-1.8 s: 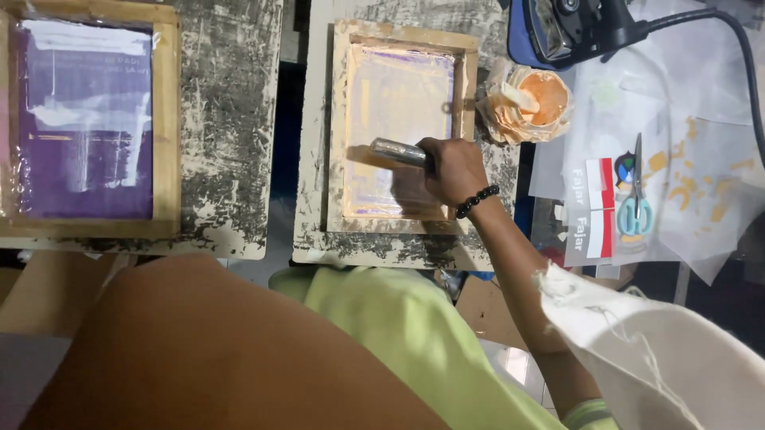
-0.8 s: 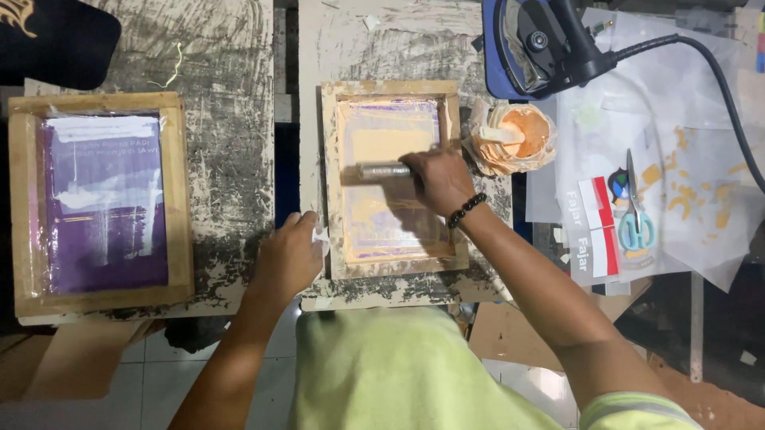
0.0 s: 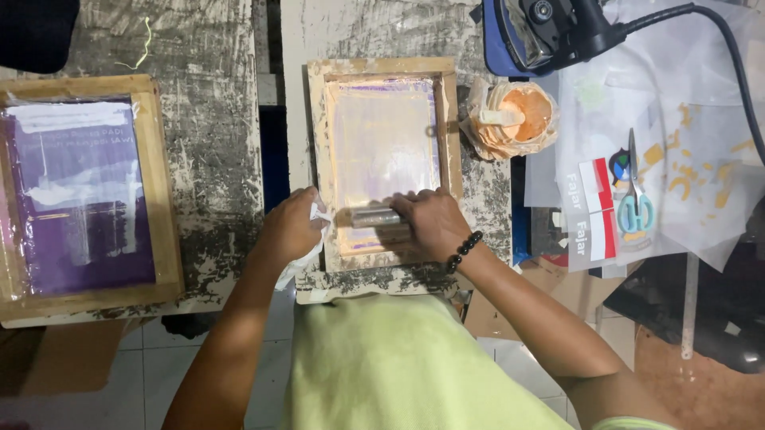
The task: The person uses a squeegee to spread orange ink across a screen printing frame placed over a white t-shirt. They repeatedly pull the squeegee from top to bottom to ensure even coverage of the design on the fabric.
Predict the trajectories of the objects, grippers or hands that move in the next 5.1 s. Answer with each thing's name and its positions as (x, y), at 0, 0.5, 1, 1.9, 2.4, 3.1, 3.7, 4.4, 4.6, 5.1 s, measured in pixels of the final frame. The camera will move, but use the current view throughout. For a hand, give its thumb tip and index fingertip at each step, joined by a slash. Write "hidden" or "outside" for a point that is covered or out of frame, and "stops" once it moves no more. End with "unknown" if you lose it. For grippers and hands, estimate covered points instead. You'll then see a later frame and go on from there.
metal-handled squeegee: (390, 216) (395, 202) (386, 159) (382, 135) (383, 104) (388, 143) (396, 117) (392, 144) (393, 178) (378, 102)
right hand: (406, 215)/(396, 216) (410, 213)/(388, 192) (402, 171)/(386, 149) (394, 136)/(382, 130) (406, 111)/(398, 112) (398, 151)/(388, 143) (418, 129)/(409, 123) (405, 141)/(395, 139) (407, 175)/(396, 167) (406, 119)/(392, 110)

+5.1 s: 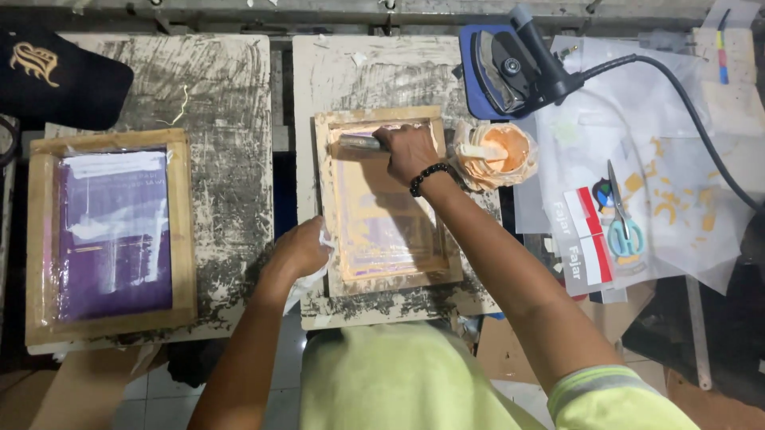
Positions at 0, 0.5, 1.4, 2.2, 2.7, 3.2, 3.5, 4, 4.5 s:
metal-handled squeegee: (375, 143) (389, 224) (388, 149) (387, 169) (388, 162) (374, 217) (386, 179) (388, 169) (391, 207)
right hand: (400, 157)/(388, 150) (407, 219)/(400, 222) (400, 160)/(396, 151) (390, 186)/(390, 172) (390, 176)/(391, 166) (382, 224)/(382, 216) (391, 195)/(390, 184) (395, 183)/(393, 172) (399, 221)/(401, 212)

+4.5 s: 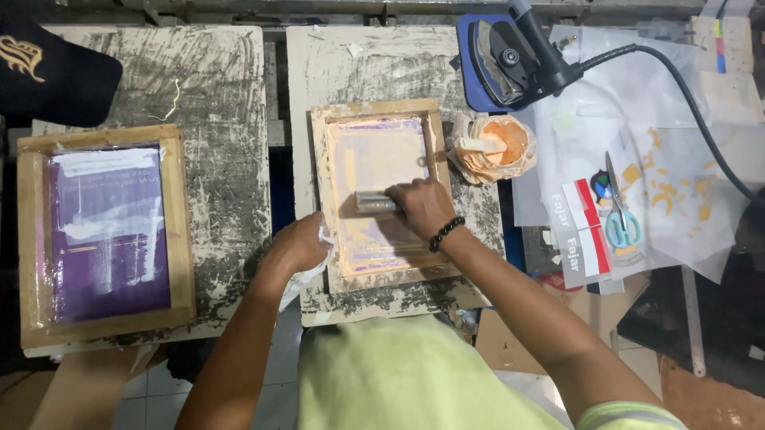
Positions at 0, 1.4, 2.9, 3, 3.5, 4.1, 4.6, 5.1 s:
metal-handled squeegee: (390, 202) (368, 200) (367, 216) (374, 216) (402, 200) (401, 212) (381, 167) (383, 174)
right hand: (397, 216)/(399, 208) (377, 211)/(377, 200) (359, 218)/(378, 214) (364, 219)/(383, 212) (396, 204)/(413, 193) (401, 218)/(408, 201) (392, 177)/(382, 163) (392, 181)/(384, 172)

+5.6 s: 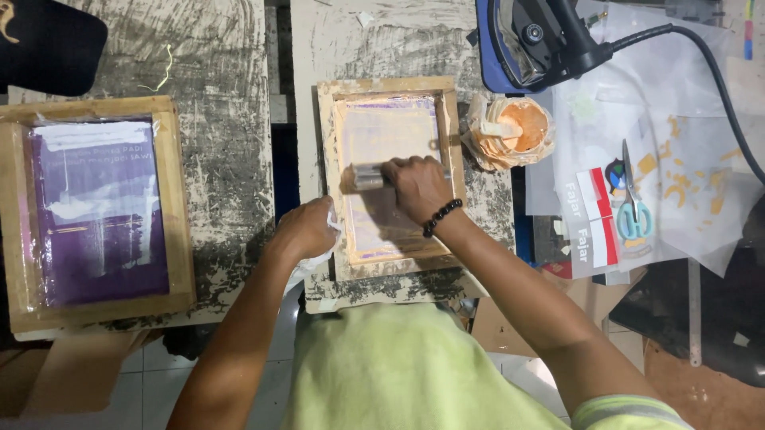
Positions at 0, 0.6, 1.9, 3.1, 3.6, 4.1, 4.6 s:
metal-handled squeegee: (386, 176) (392, 140) (389, 164) (400, 188) (399, 215) (395, 183) (389, 135)
right hand: (399, 179)/(395, 182) (395, 147)/(383, 138) (389, 173)/(378, 162) (409, 200)/(401, 179) (393, 226)/(384, 207) (394, 196)/(384, 175) (389, 146)/(377, 119)

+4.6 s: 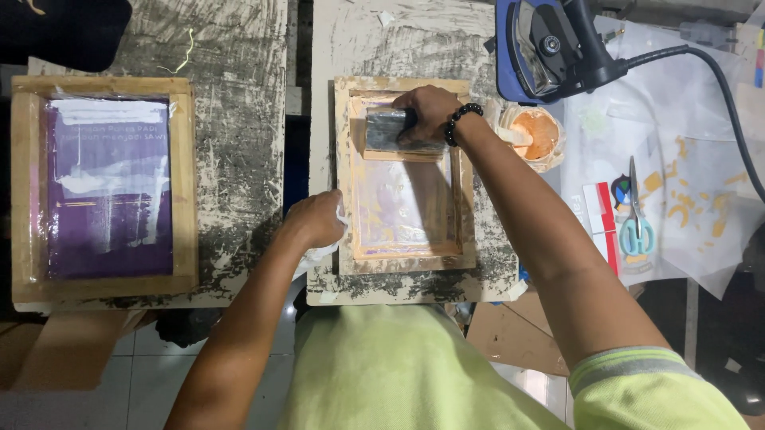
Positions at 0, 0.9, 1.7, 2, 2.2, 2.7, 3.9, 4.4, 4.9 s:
metal-handled squeegee: (402, 133) (400, 174) (386, 171) (404, 210) (407, 159) (405, 148) (407, 160) (400, 113) (399, 214)
right hand: (401, 143)/(392, 117) (410, 174)/(400, 165) (397, 175)/(390, 175) (414, 207)/(408, 209) (416, 167)/(402, 159) (413, 155)/(406, 150) (408, 165)/(395, 156) (412, 123)/(408, 121) (409, 210)/(397, 210)

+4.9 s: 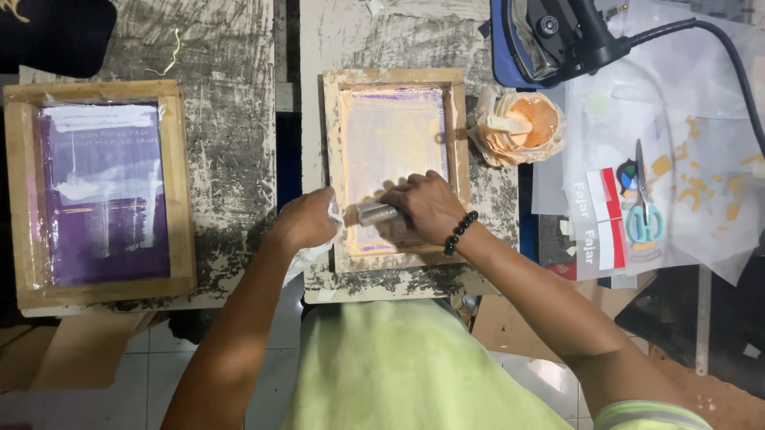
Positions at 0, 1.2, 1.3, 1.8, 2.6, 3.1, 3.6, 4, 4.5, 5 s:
metal-handled squeegee: (392, 211) (401, 135) (400, 154) (399, 134) (382, 133) (400, 191) (397, 175) (397, 109) (408, 203) (400, 171)
right hand: (402, 207)/(390, 207) (412, 142)/(414, 140) (415, 167)/(415, 166) (407, 147)/(400, 140) (395, 137)/(387, 138) (407, 193)/(402, 193) (412, 178)/(401, 172) (413, 125)/(412, 112) (417, 214)/(417, 203) (403, 177)/(398, 170)

